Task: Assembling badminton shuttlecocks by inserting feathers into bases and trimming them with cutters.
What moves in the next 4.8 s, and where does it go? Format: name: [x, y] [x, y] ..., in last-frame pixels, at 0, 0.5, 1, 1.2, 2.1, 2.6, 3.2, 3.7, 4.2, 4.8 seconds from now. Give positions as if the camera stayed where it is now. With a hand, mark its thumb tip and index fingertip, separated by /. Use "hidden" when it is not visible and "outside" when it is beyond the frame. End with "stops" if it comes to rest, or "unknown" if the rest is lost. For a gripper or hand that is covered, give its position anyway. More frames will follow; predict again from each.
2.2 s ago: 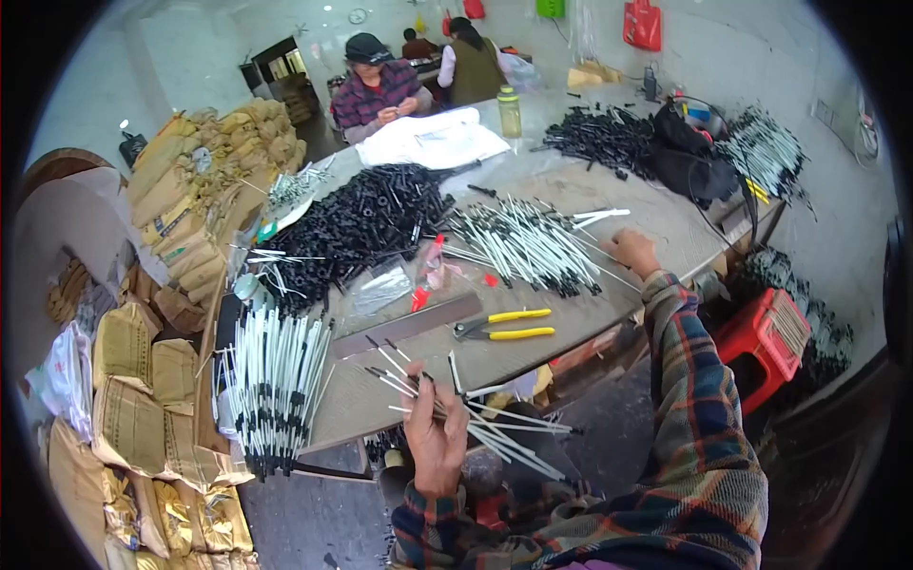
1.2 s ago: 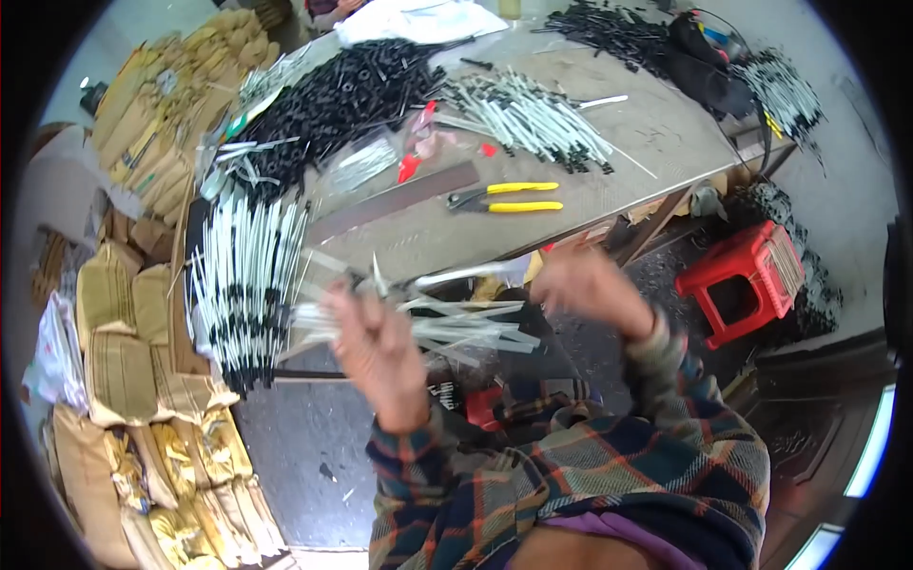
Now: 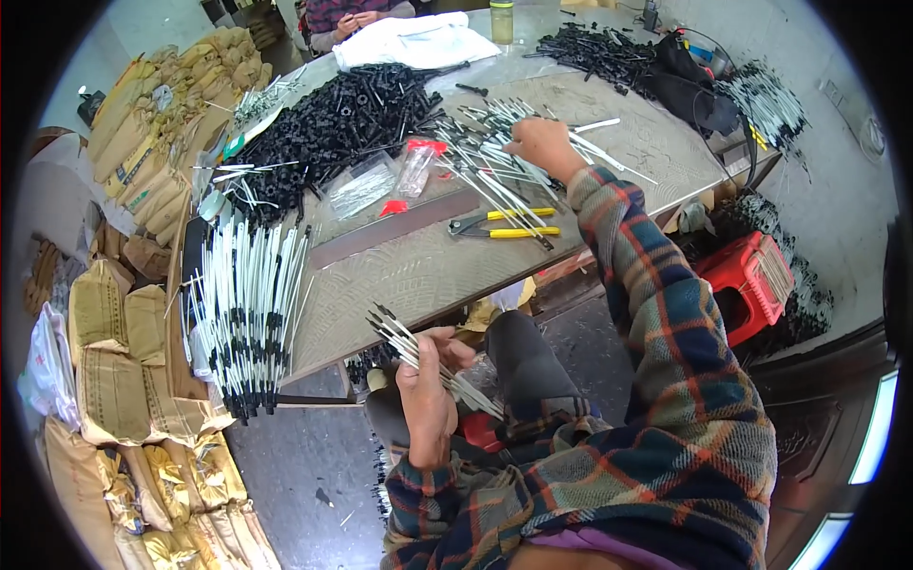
bundle of white and black folding ribs: [431, 363] [437, 363] [407, 348] [398, 372] [413, 359] [370, 352] [379, 445] [439, 366] [432, 342] [407, 353]
white rib with black joints: hidden [509, 144] [412, 311] [377, 327] hidden hidden hidden hidden hidden hidden
white rib with black joints: hidden hidden hidden hidden [408, 128] [399, 332] hidden hidden hidden hidden
white rib with black joints: hidden hidden hidden hidden hidden hidden hidden [552, 65] [551, 268] [457, 313]
left hand: [419, 337]/[446, 333] [433, 337]/[458, 336] [405, 321]/[401, 300] [360, 347]/[360, 326] [393, 337]/[413, 313] [361, 322]/[368, 311] [310, 485]/[338, 478] [457, 351]/[468, 336] [405, 315]/[420, 295] [422, 335]/[430, 305]
right hand: [506, 145]/[520, 141] [515, 151]/[527, 151] [477, 346]/[483, 336] [492, 156]/[496, 153] [424, 133]/[429, 130] [444, 364]/[448, 360] [505, 142]/[516, 139] [563, 86]/[561, 82] [544, 344]/[531, 343] [504, 353]/[509, 344]

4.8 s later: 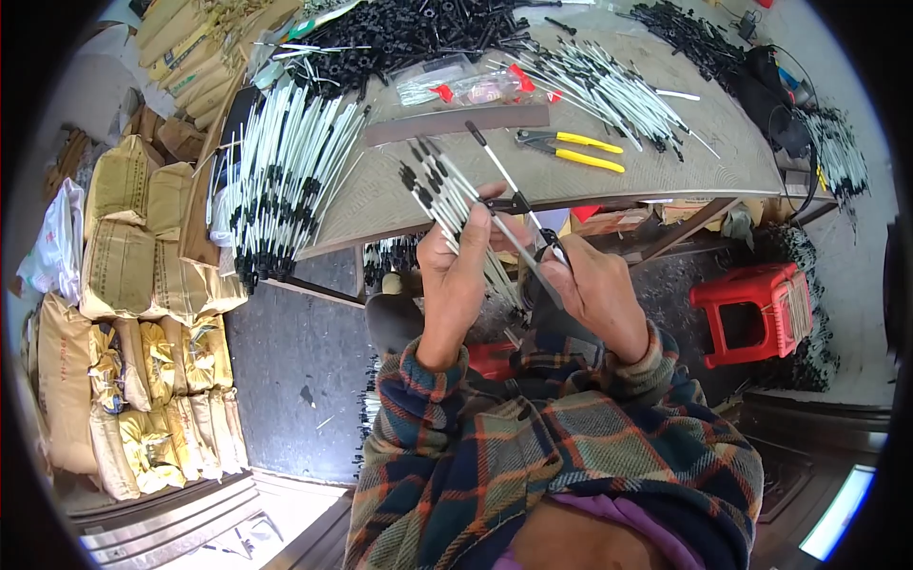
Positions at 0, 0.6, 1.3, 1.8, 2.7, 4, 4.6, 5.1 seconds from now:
bundle of white and black folding ribs: [459, 228] [468, 257] [482, 250] [489, 216] [472, 227] [482, 357] [456, 231] [454, 208]
white rib with black joints: hidden hidden [622, 42] [692, 234] hidden hidden hidden hidden
left hand: [483, 210]/[495, 188] [478, 249]/[493, 232] [500, 241]/[505, 228] [498, 184]/[508, 176] [492, 218]/[504, 200] [500, 422]/[541, 402] [488, 271]/[501, 244] [480, 238]/[490, 222]
right hand: [553, 262]/[558, 256] [620, 97]/[616, 104] [633, 44]/[634, 46] [657, 186]/[642, 195] [547, 188]/[526, 142] [566, 368]/[457, 280] [486, 173]/[457, 138] [491, 92]/[479, 69]

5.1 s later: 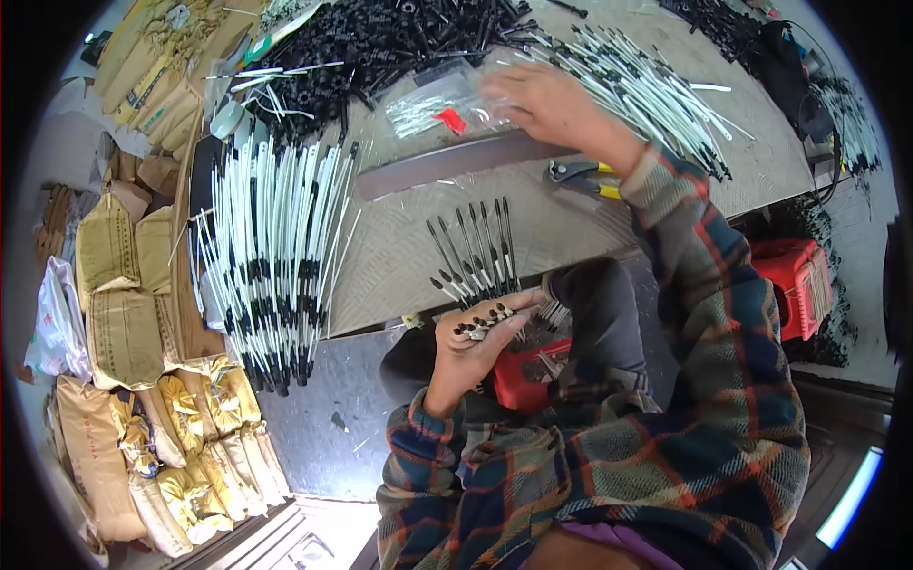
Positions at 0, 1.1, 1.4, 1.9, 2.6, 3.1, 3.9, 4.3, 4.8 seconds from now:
bundle of white and black folding ribs: [482, 285] [477, 285] [467, 279] [469, 287] [465, 289] stops
clear plastic bag with red trim: [488, 105] [523, 39] hidden hidden hidden hidden hidden hidden hidden
thin metal wire: hidden hidden hidden [503, 275] [502, 274] [497, 273] [497, 284] [491, 284] [486, 298]
left hand: [519, 321]/[527, 297] [491, 315]/[501, 281] [487, 288]/[497, 260] [484, 303]/[490, 269] [478, 304]/[483, 274] [486, 304]/[493, 276] [469, 309]/[479, 285] [461, 313]/[475, 275] [467, 313]/[470, 327]
right hand: [501, 115]/[481, 85] [426, 111]/[431, 105] [450, 85]/[438, 73] [538, 266]/[507, 261] [540, 272]/[513, 260] [526, 270]/[525, 258] [515, 283]/[512, 267] [517, 281]/[513, 267] [513, 291]/[508, 279]

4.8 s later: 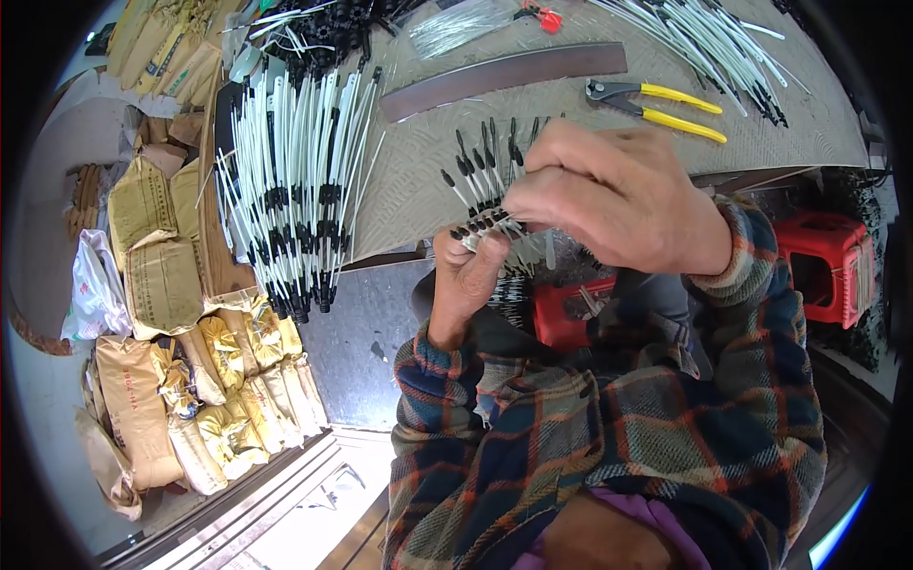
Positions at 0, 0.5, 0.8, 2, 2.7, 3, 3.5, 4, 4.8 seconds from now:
thin metal wire: [511, 214] [510, 217] [498, 216] [507, 225] [518, 218] [518, 217] [498, 235] [496, 223] [504, 231]
thin metal wire: hidden hidden hidden [539, 150] [539, 151] [531, 146] [527, 148] [511, 152] [498, 157]
left hand: [495, 232]/[501, 250] [496, 245]/[513, 224] [478, 239]/[502, 222] [533, 237]/[539, 211] [541, 238]/[548, 206] [539, 237]/[546, 206] [536, 241]/[541, 212] [530, 239]/[537, 209] [537, 246]/[547, 216]
right hand: [543, 208]/[536, 192] [534, 224]/[523, 199] [527, 221]/[510, 195] [571, 152]/[551, 136] [565, 150]/[555, 136] [557, 154]/[523, 138] [547, 151]/[523, 140] [527, 157]/[502, 149] [517, 156]/[507, 147]

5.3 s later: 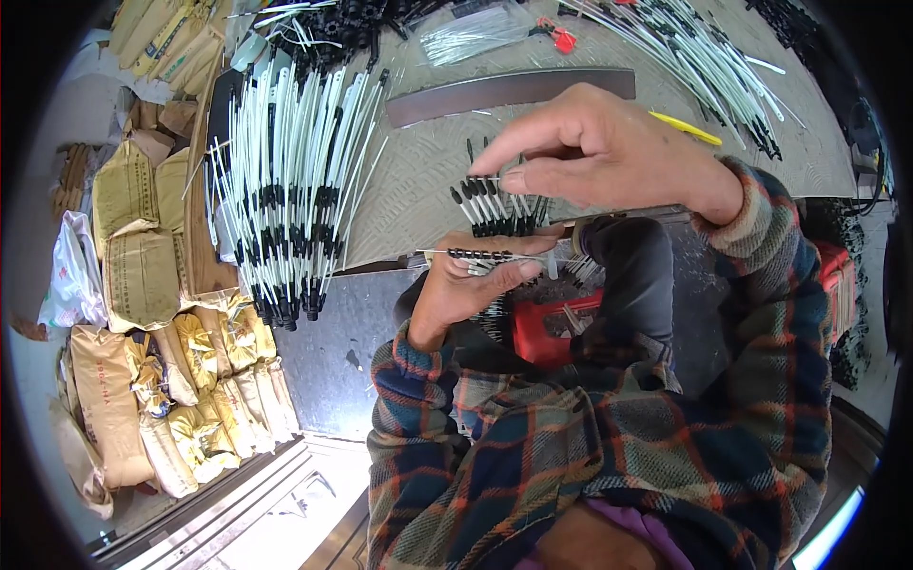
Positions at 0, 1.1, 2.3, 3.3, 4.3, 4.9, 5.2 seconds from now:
bundle of white and black folding ribs: [499, 231] [492, 238] [501, 234] [499, 250] [517, 246] stops
thin metal wire: [499, 256] [488, 272] [494, 273] [522, 287] [564, 347] stops
thin metal wire: [506, 178] [484, 193] [514, 198] [525, 239] [567, 312] [558, 308] [551, 312]
left hand: [535, 271]/[547, 242] [523, 279]/[538, 248] [530, 285]/[549, 255] [531, 281]/[484, 271] [507, 272]/[530, 205] [492, 282]/[531, 201] [503, 279]/[529, 201]
right hand: [514, 182]/[495, 172] [488, 206]/[465, 181] [555, 206]/[518, 158] [504, 231]/[465, 189] [475, 19]/[482, 16] [555, 150]/[539, 140] [578, 147]/[555, 135]

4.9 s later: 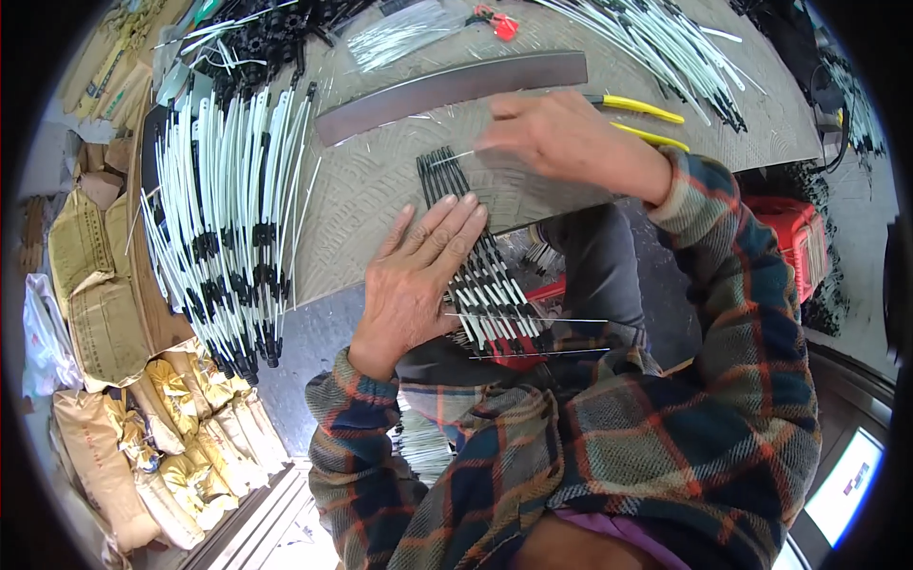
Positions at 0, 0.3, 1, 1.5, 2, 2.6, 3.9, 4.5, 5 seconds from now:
thin metal wire: [539, 353] [536, 355] [537, 356] [537, 355] [536, 356] [535, 357] [551, 347] [557, 343] [561, 337]
thin metal wire: [528, 318] [521, 324] [522, 325] [522, 324] [519, 325] [518, 327] [541, 309] [545, 308] [553, 300]
thin metal wire: [468, 152] [479, 142] [480, 139] [478, 140] [479, 138] [481, 137] [468, 144] [460, 140] [454, 141]
left hand: [454, 298]/[485, 208] [466, 294]/[483, 209] [468, 298]/[481, 209] [467, 301]/[482, 209] [484, 304]/[481, 209] [481, 300]/[481, 210] [489, 316]/[483, 209] [450, 301]/[487, 208] [460, 300]/[485, 209]
right hand: [506, 149]/[487, 139] [530, 142]/[504, 132] [526, 132]/[500, 126] [528, 129]/[500, 126] [528, 133]/[499, 126] [529, 129]/[498, 124] [503, 135]/[486, 130] [491, 130]/[474, 130] [490, 134]/[471, 133]

